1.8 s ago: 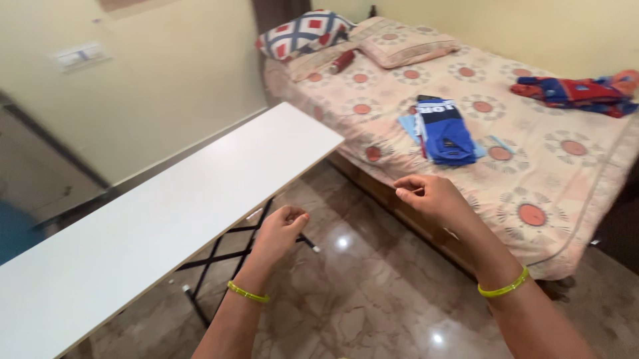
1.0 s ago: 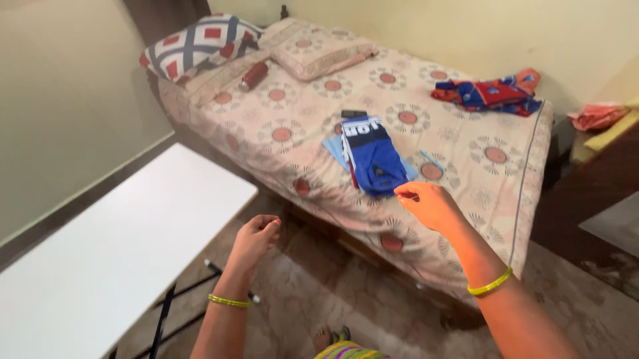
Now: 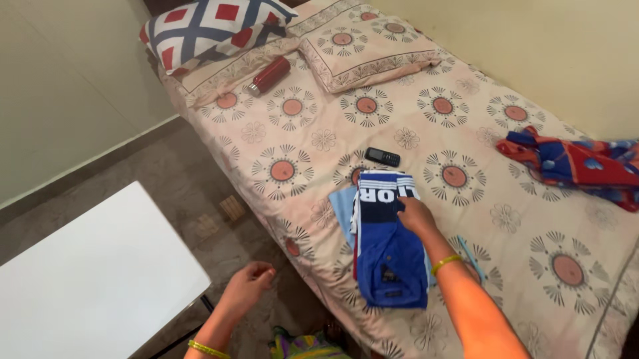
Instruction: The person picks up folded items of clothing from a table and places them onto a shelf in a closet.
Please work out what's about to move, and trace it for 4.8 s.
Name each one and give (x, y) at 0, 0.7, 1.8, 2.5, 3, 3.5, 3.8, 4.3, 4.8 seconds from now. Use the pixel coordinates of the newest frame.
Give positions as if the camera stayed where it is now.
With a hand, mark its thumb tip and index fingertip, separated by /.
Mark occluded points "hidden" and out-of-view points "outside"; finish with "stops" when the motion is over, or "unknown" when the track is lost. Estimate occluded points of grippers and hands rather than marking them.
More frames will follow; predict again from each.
blue polo shirt with white lettering: (390, 236) (376, 219) outside outside outside outside hidden hidden hidden
left hand: (272, 270)/(270, 268) (290, 261)/(286, 261) (234, 289)/(245, 264) outside outside unknown
right hand: (398, 210)/(399, 196) (385, 176)/(379, 161) (284, 333)/(259, 329) outside outside outside unknown

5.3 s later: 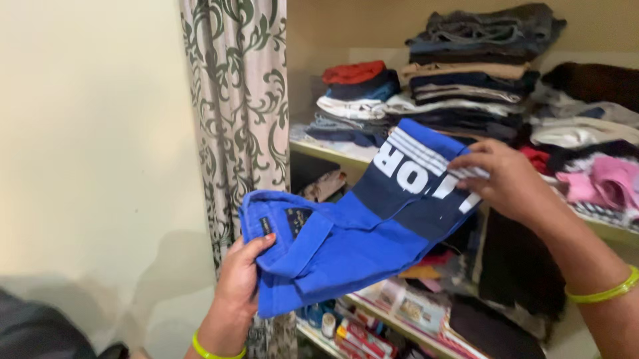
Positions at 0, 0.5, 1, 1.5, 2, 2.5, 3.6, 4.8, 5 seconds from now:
blue polo shirt with white lettering: (361, 225) (389, 110) (344, 71) (299, 90) (302, 114) (301, 127) (299, 131) (292, 124) (292, 125)
left hand: (270, 239)/(278, 230) (322, 125)/(328, 124) (271, 87)/(267, 81) (252, 98)/(255, 88) (292, 128)/(287, 119) (284, 125)/(283, 127) (283, 131)/(279, 132) (283, 134)/(279, 131) (288, 138)/(281, 130)
right hand: (458, 189)/(451, 169) (456, 78)/(451, 61) (392, 34)/(387, 22) (334, 51)/(330, 51) (321, 81)/(322, 76) (327, 109)/(325, 107) (312, 130)/(306, 134) (309, 142)/(306, 142) (316, 148)/(311, 146)

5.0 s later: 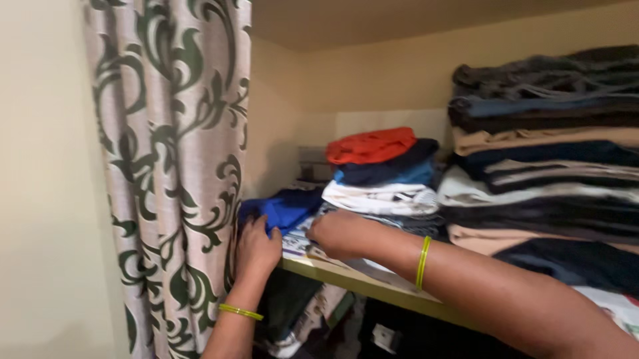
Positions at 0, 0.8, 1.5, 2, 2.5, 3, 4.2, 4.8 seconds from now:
blue polo shirt with white lettering: (283, 208) (308, 242) (308, 242) hidden hidden hidden hidden hidden
left hand: (276, 228)/(264, 215) (415, 291)/(395, 258) unknown
right hand: (325, 248)/(316, 243) (500, 321)/(455, 290) unknown

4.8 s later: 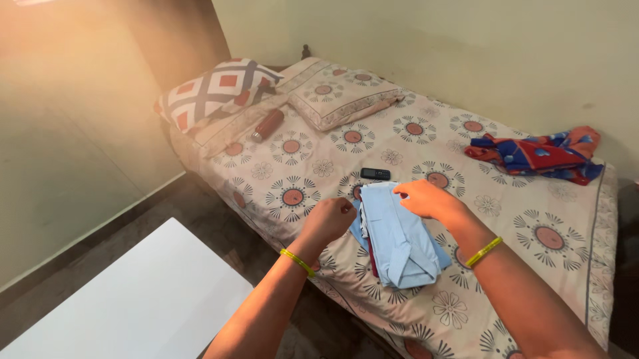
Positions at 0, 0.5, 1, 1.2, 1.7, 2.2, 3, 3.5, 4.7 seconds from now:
light blue striped collared shirt: (397, 235) (397, 235) (397, 235) (397, 235) (377, 186) (368, 165) (115, 329) outside hidden
left hand: (353, 211)/(350, 208) (346, 194)/(341, 197) (334, 196)/(331, 199) (331, 197)/(328, 201) (328, 192)/(325, 195) (325, 178)/(324, 180) (158, 314)/(213, 258) outside unknown
right hand: (405, 200)/(396, 191) (391, 189)/(387, 182) (373, 181)/(371, 166) (374, 181)/(370, 164) (376, 175)/(373, 171) (367, 171)/(359, 171) (115, 121)/(100, 100) outside unknown

